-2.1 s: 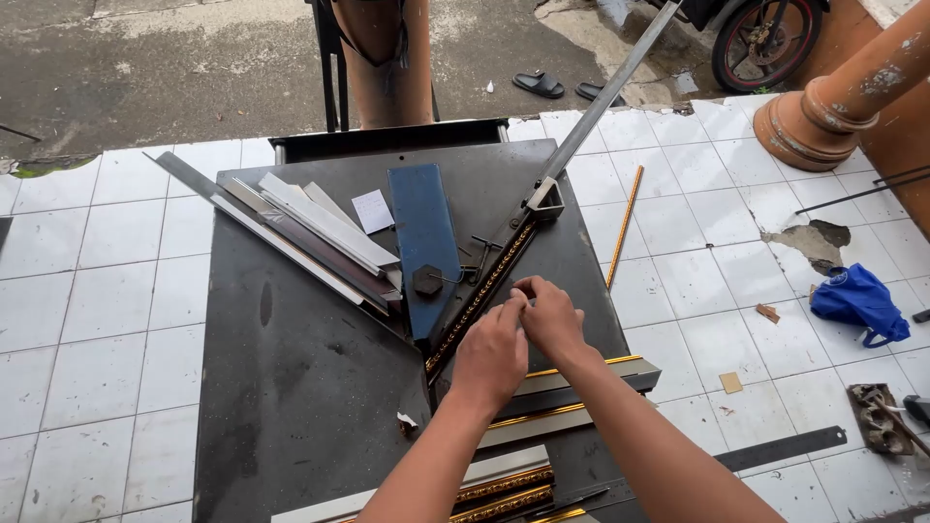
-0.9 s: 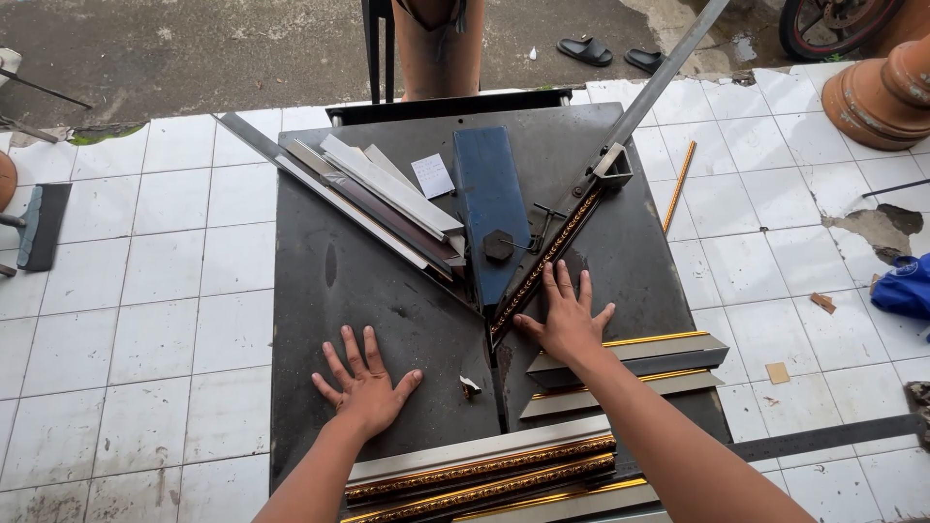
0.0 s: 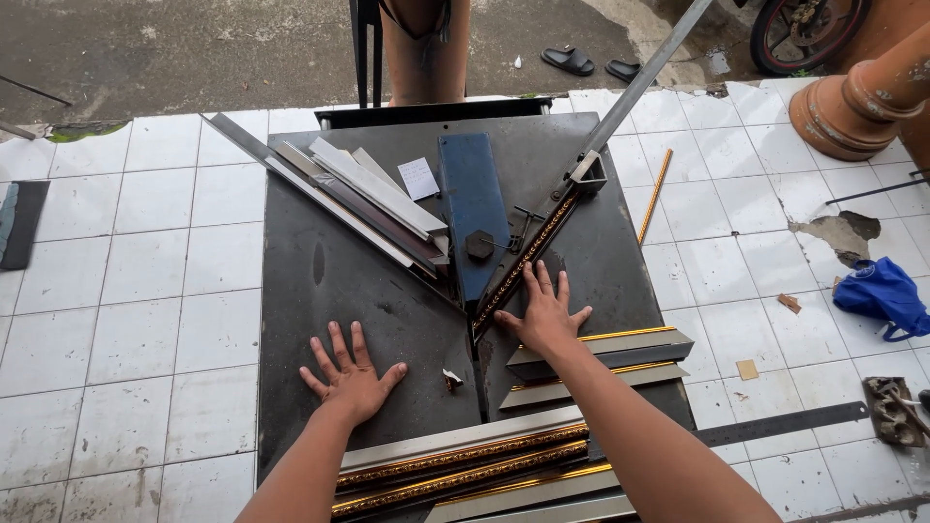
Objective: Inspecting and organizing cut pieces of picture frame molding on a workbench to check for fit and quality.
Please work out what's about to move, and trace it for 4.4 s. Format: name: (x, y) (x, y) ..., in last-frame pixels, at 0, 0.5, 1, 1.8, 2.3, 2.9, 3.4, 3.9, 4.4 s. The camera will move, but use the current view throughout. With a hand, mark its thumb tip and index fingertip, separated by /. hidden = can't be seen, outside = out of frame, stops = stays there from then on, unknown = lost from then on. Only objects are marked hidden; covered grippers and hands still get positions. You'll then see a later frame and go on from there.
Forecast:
black and gold frame molding: (523, 264) (533, 270) (557, 288) (696, 365) (654, 380) (606, 427) (557, 419) (570, 443) (615, 383)
small molding offcut: (452, 381) (452, 381) (452, 381) (452, 381) (452, 381) hidden hidden (455, 466) (480, 465)
left hand: (402, 362)/(356, 325) (427, 402)/(391, 364) (452, 474)/(417, 436) (585, 441)/(586, 444) (529, 451)/(532, 473) (445, 428)/(462, 426) (447, 452)/(450, 440) (480, 451)/(484, 448) (495, 480)/(492, 456)
right hand: (500, 313)/(526, 265) (504, 298)/(536, 274) (544, 310)/(546, 302) (677, 379)/(676, 379) (646, 393)/(643, 397) (602, 441)/(592, 442) (551, 443)/(545, 443) (587, 486)/(585, 440) (632, 403)/(618, 378)

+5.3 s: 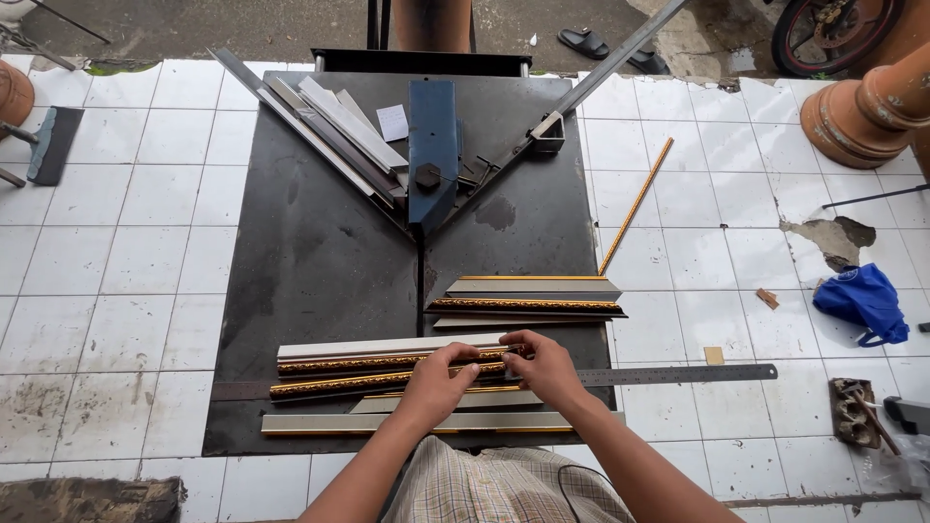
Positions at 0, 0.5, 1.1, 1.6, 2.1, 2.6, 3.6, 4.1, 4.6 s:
black and gold frame molding: (392, 381) (386, 386) (342, 280) (343, 210) (346, 201) (344, 188) (347, 192) (348, 194) (342, 187)
left hand: (477, 366)/(481, 355) (423, 388)/(427, 381) (360, 303)/(368, 281) (351, 321)/(354, 297) (373, 288)/(379, 246) (379, 273)/(381, 229) (377, 280)/(375, 229) (378, 281)/(380, 230) (380, 280)/(375, 223)
right hand: (505, 356)/(499, 344) (520, 357)/(515, 344) (430, 346)/(432, 337) (429, 260)/(433, 257) (485, 248)/(489, 225) (489, 254)/(488, 226) stops

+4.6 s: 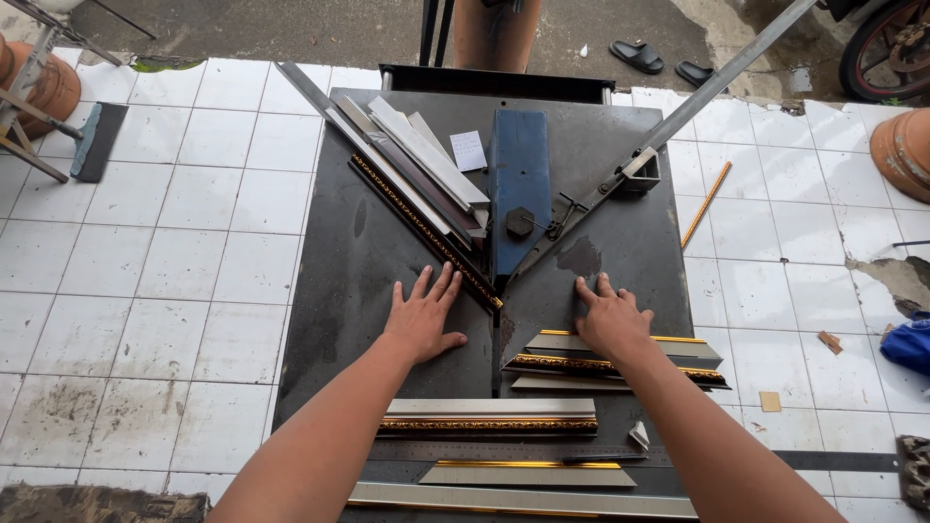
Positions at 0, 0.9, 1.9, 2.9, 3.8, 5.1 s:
small molding offcut: (638, 436) (638, 436) (638, 436) (638, 436) (740, 395) hidden
left hand: (464, 340)/(460, 274) (445, 325)/(465, 281) (450, 326)/(465, 277) (464, 432)/(470, 445) (742, 422)/(737, 425) (612, 398)/(606, 417)
right hand: (583, 319)/(579, 279) (595, 318)/(582, 278) (574, 308)/(579, 276) (713, 425)/(690, 415) (749, 403)/(764, 402) (678, 307)/(654, 301)

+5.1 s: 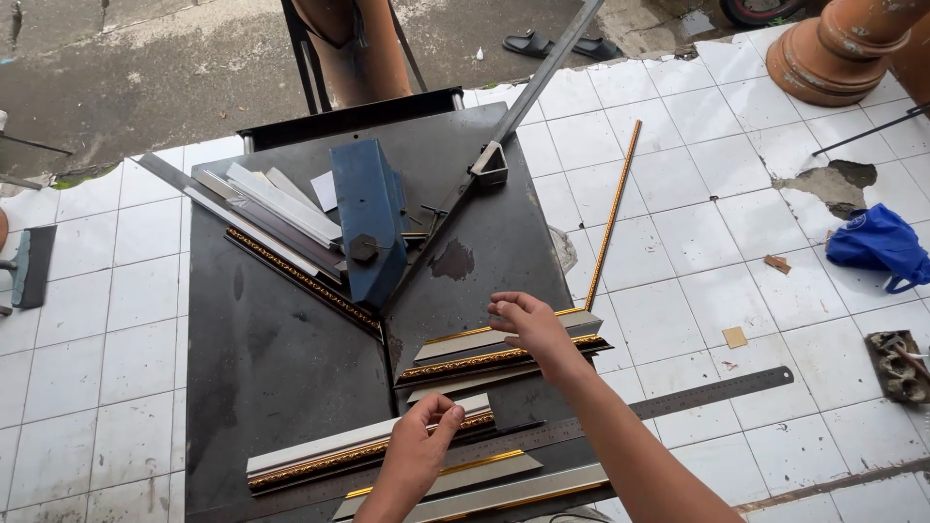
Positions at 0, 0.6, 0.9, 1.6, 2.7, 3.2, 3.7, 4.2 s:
black and gold frame molding: (302, 280) (302, 280) (297, 284) (286, 379) (421, 305) (418, 303) (415, 281) (423, 265)
left hand: (459, 405)/(459, 425) (309, 381)/(310, 365) (300, 345)/(300, 294) (296, 374)/(296, 363) (342, 369)/(339, 355) (305, 354)/(257, 328) (311, 350)/(263, 325) (311, 350)/(256, 323)
right hand: (501, 303)/(490, 300) (420, 355)/(423, 344) (416, 369)/(421, 352) (358, 405)/(363, 398) (430, 303)/(441, 289) (405, 334)/(414, 301) (407, 314)/(412, 275) (414, 290)/(424, 254)

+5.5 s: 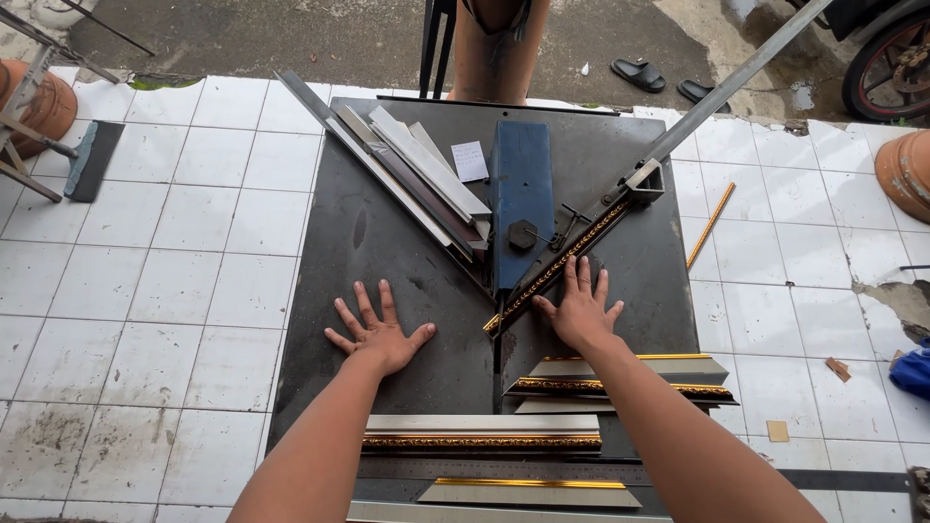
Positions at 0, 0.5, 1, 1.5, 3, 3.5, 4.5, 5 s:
black and gold frame molding: (557, 269) (557, 283) (557, 307) (564, 323) (609, 362) (609, 362) (638, 375) (633, 413)
small molding offcut: hidden hidden (490, 371) (486, 383) (803, 340) hidden hidden hidden
black sliding miter saw tabletop: (498, 309) (498, 319) (497, 340) stops
left hand: (431, 324)/(383, 285) (431, 337)/(383, 297) (431, 360)/(382, 322) (492, 398)/(480, 391) (654, 480)/(671, 521) (632, 502)/(626, 511) outside outside
right hand: (538, 297)/(572, 259) (538, 309)/(573, 271) (538, 334)/(574, 294) (548, 356)/(574, 316) (858, 347)/(817, 346) (752, 321)/(740, 310) (637, 380)/(628, 367) (649, 418)/(638, 403)

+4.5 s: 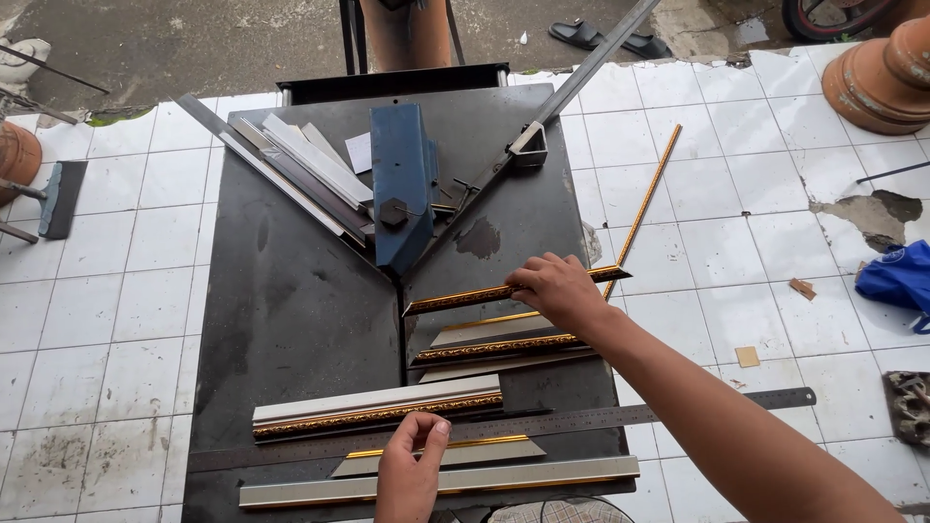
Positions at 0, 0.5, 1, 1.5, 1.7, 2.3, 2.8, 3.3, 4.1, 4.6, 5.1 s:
black and gold frame molding: (516, 291) (523, 328) stops
black and gold frame molding: (378, 417) (378, 417) (375, 417) (371, 432) (342, 413) (317, 264) (324, 260) (324, 239) (327, 242) (326, 239) (320, 237)
left hand: (442, 423)/(448, 429) (428, 427)/(431, 435) (381, 442)/(387, 414) (377, 446)/(381, 436) (346, 425)/(346, 415) (307, 360)/(308, 339) (341, 353)/(342, 303) (355, 328)/(347, 274) (352, 348)/(352, 282) stops
right hand: (512, 293)/(507, 285) (527, 326)/(522, 317) (475, 397)/(473, 378) (457, 436)/(455, 410) (451, 421)/(445, 401) (365, 329)/(378, 313) (451, 286)/(475, 254) (454, 283)/(483, 252) stops

